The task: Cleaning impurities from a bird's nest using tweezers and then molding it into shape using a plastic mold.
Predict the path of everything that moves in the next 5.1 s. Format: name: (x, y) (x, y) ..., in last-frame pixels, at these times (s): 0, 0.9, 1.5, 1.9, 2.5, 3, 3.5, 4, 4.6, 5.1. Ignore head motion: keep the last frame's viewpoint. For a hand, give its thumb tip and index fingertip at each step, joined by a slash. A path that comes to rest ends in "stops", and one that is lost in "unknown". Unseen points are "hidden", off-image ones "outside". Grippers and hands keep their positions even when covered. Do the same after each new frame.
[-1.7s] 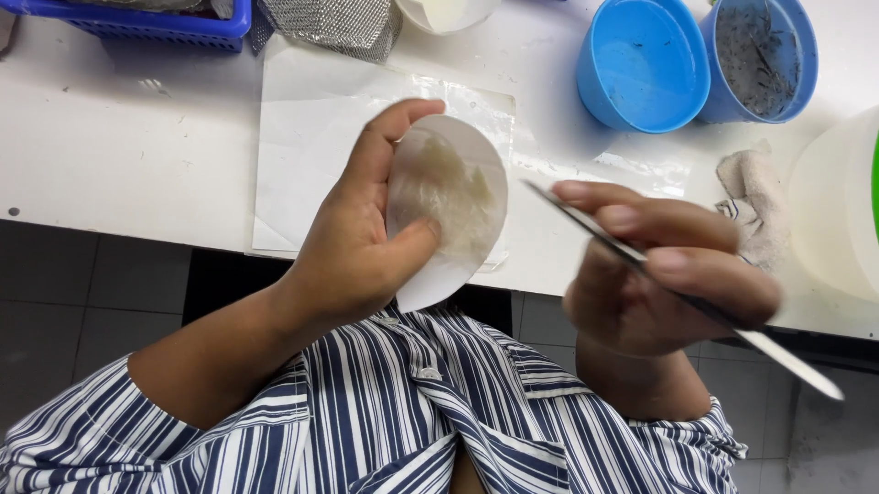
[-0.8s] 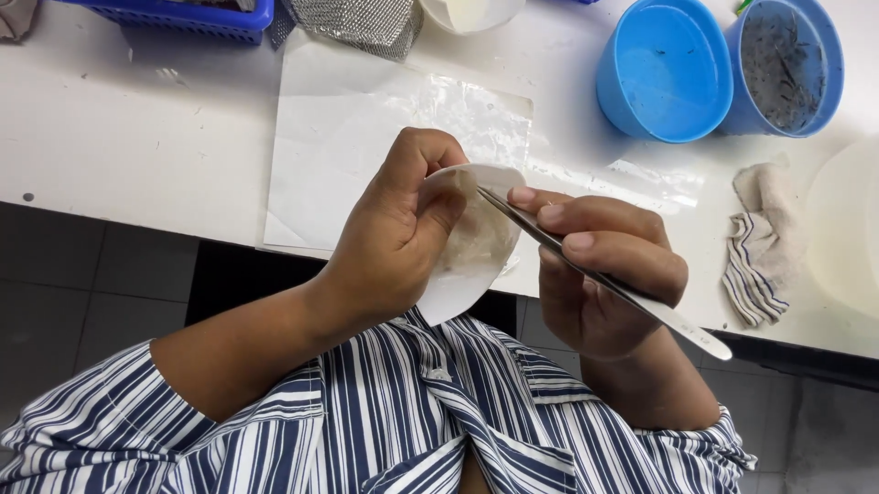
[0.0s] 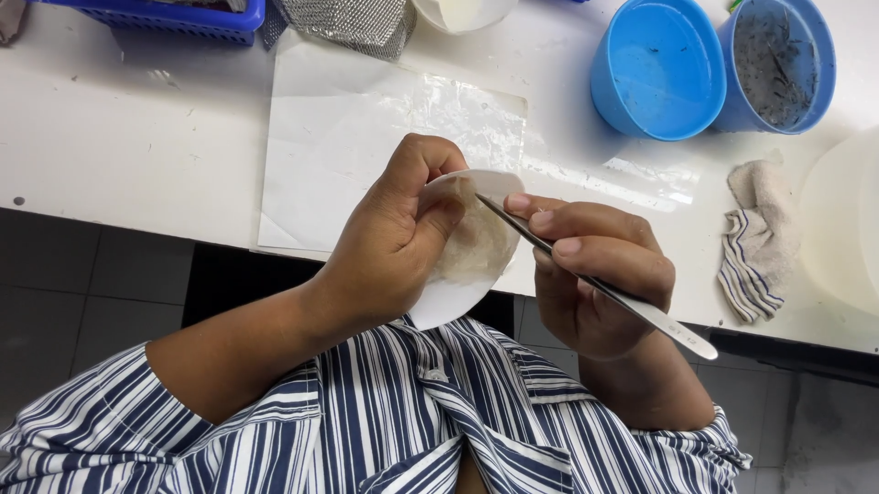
metal tweezers: (596, 279) (751, 87) (598, 290) (602, 287) (594, 284) (587, 281) (603, 285) (587, 281) (711, 84) (599, 272)
pale bird's nest: (471, 236) (456, 221) (467, 233) (469, 235) (467, 237) (468, 239) (468, 241) (469, 239) (466, 213) (469, 207)
white ribbed plastic mold: (464, 250) (457, 238) (464, 245) (466, 248) (464, 241) (464, 241) (464, 244) (463, 242) (469, 225) (477, 225)
left hand: (460, 191)/(459, 187) (471, 218)/(450, 167) (452, 196)/(457, 175) (453, 196)/(461, 177) (452, 202)/(459, 177) (450, 202)/(461, 180) (455, 199)/(461, 183) (448, 209)/(462, 180) (414, 239)/(456, 160) (436, 219)/(471, 157)
right hand: (551, 259)/(574, 251) (736, 88)/(729, 84) (563, 264)/(579, 265) (564, 266)/(587, 261) (559, 265)/(572, 258) (553, 265)/(558, 258) (570, 257)/(583, 261) (554, 263)/(560, 256) (695, 84)/(691, 92) (570, 257)/(583, 254)

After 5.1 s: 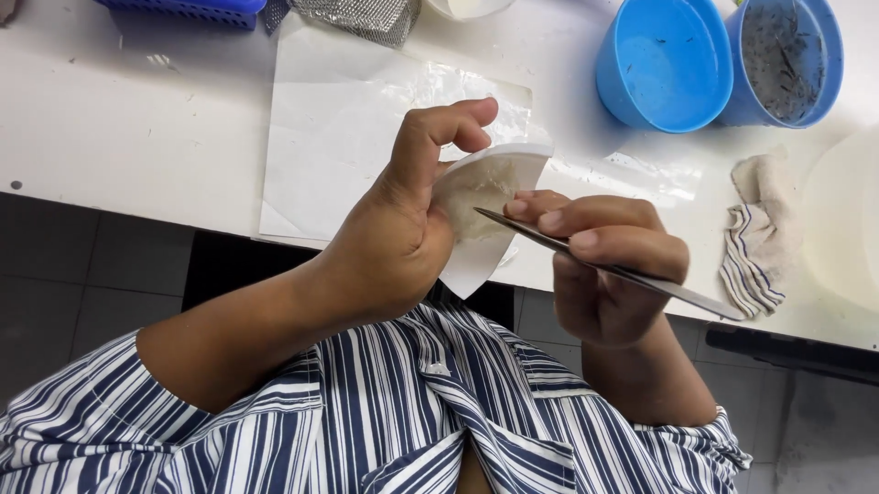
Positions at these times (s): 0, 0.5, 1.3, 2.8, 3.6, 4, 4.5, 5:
metal tweezers: (607, 265) (586, 269) (687, 288) (550, 209) (667, 207) (573, 279) (564, 277) (725, 85)
pale bird's nest: (475, 199) (481, 202) (478, 204) (410, 192) (444, 230) (443, 233) (445, 236) (445, 223)
white ribbed plastic mold: (483, 217) (487, 222) (482, 215) (470, 211) (518, 153) stops
left hand: (441, 211)/(478, 147) (456, 217)/(486, 155) (423, 228)/(468, 145) (368, 149)/(439, 150) (435, 240)/(469, 196) (440, 244)/(471, 199) (442, 246)/(476, 203) (412, 211)/(454, 180)
right hand: (577, 250)/(591, 247) (555, 259)/(567, 257) (645, 281)/(688, 269) (517, 243)/(485, 246) (626, 216)/(618, 203) (525, 258)/(537, 252) (518, 254)/(522, 251) (721, 89)/(713, 73)

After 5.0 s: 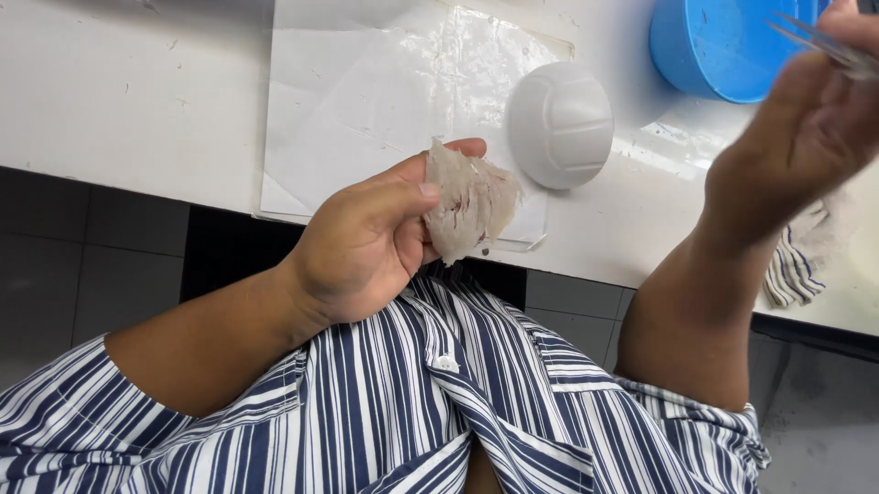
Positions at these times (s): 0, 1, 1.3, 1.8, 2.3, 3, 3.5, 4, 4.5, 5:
metal tweezers: (831, 48) (577, 306) (573, 313) (586, 324) (590, 329) (593, 322) (580, 315) (588, 317) (582, 316) (839, 158)
left hand: (433, 188)/(481, 152) (456, 228)/(487, 137) (453, 229)/(489, 136) (461, 230)/(490, 137) (464, 230)/(491, 137) (457, 229)/(492, 134) (455, 231)/(489, 135) (456, 232)/(493, 137) (458, 233)/(494, 135) (455, 220)/(486, 131)
right hand: (823, 53)/(818, 32) (510, 269)/(529, 278) (510, 267)/(525, 281) (518, 280)/(548, 287) (520, 271)/(545, 291) (518, 284)/(551, 289) (512, 279)/(531, 281) (517, 280)/(549, 287) (511, 279)/(533, 284) (847, 137)/(826, 121)

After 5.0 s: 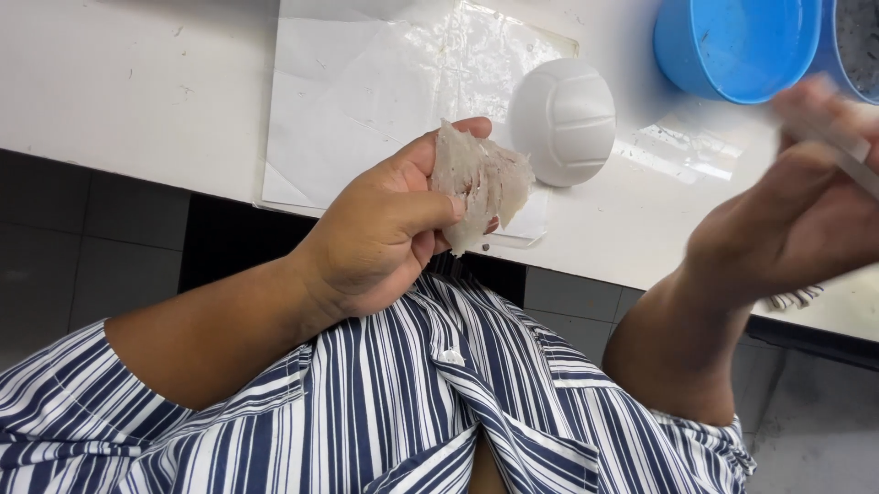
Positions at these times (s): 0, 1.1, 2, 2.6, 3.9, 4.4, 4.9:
metal tweezers: (841, 158) (585, 293) (760, 237) (649, 282) (643, 283) (678, 300) (791, 203)
pale bird's nest: (481, 185) (477, 172) (476, 196) (478, 206) (491, 231) (494, 229) (489, 185)
left hand: (459, 217)/(490, 129) (456, 209)/(481, 116) (467, 216)/(499, 151) (474, 226)/(513, 162) (489, 220)/(528, 190) (487, 220)/(527, 189) (459, 232)/(501, 133)
right hand: (849, 136)/(827, 121) (516, 262)/(539, 267) (714, 199)/(743, 216) (567, 237)/(614, 248) (557, 237)/(600, 245) (571, 218)/(619, 247) (757, 173)/(790, 178)

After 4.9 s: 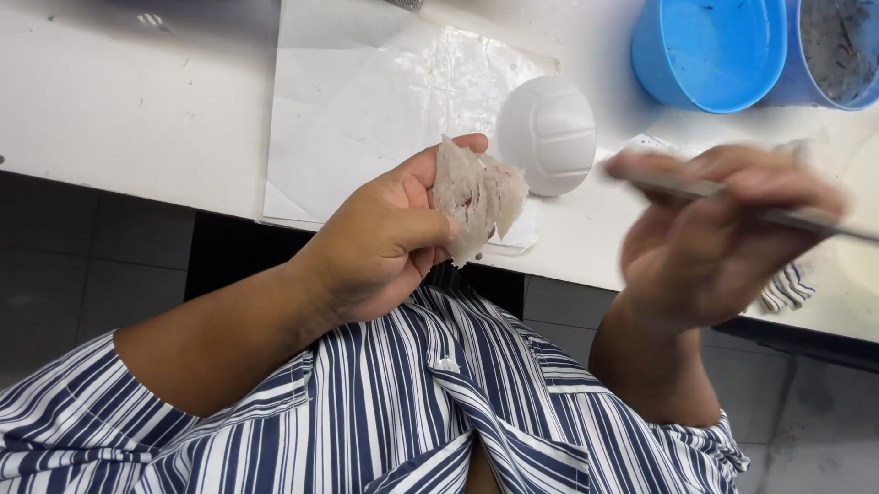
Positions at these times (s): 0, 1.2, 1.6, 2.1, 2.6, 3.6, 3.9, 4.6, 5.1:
metal tweezers: (755, 206) (570, 306) (563, 307) (561, 304) outside outside outside outside (581, 35)
pale bird's nest: (478, 196) (481, 195) (480, 192) (481, 192) (379, 147) (350, 167) (358, 172) (351, 168) (344, 150)
white ribbed plastic mold: (545, 136) (545, 136) (545, 136) (545, 136) (545, 136) (545, 136) (545, 136) (545, 136) (548, 87)
left hand: (451, 241)/(489, 147) (457, 243)/(491, 145) (459, 238)/(489, 143) (458, 240)/(488, 143) (332, 148)/(371, 88) (294, 145)/(347, 107) (308, 151)/(358, 114) (305, 150)/(350, 112) (287, 127)/(337, 86)
right hand: (724, 179)/(753, 183) (501, 276)/(528, 280) (503, 269)/(520, 282) (502, 271)/(520, 277) (823, 71)/(835, 50) (627, 12)/outside outside outside (561, 60)/(602, 2)

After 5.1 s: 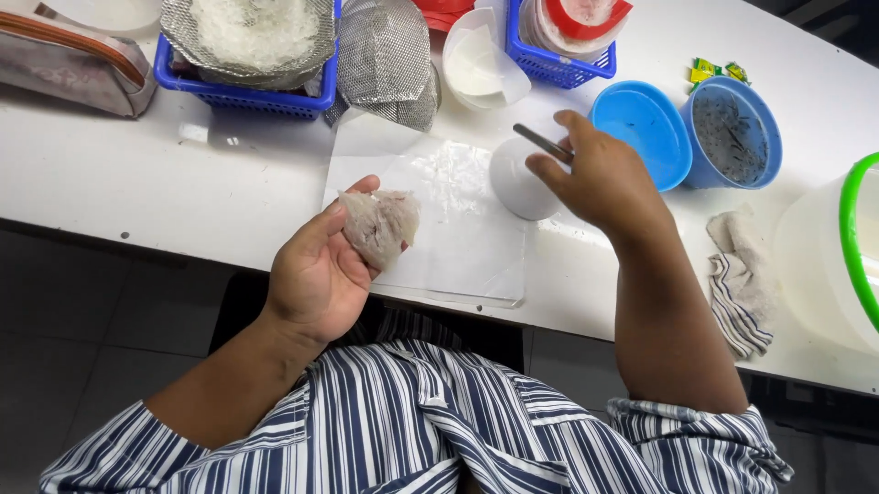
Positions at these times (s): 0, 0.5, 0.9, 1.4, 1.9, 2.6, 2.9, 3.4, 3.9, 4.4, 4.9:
metal tweezers: (545, 144) (634, 185) (548, 191) (563, 342) (721, 284) (608, 292) (610, 294) (607, 300) (609, 304) (617, 310) (604, 314)
pale bird's nest: (378, 225) (417, 204) (445, 227) (483, 259) (463, 231) (460, 242) (460, 244) (459, 247) stops
white ribbed plastic mold: (525, 178) (523, 197) (457, 209) (490, 269) (475, 247) (468, 258) (468, 260) (467, 263) stops
left hand: (341, 209)/(373, 182) (376, 189)/(406, 158) (420, 208)/(449, 167) (411, 297)/(413, 162) (449, 274)/(473, 183) (446, 257)/(471, 199) (444, 258)/(470, 201) (444, 263)/(469, 202) stops
right hand: (533, 160)/(557, 123) (569, 210)/(564, 197) (484, 227)/(492, 198) (538, 278)/(531, 276) (662, 260)/(648, 259) (555, 271)/(577, 263) (558, 272)/(579, 269) (556, 274)/(574, 271) (552, 279)/(574, 276) (561, 279)/(586, 279) (550, 290)/(562, 289)

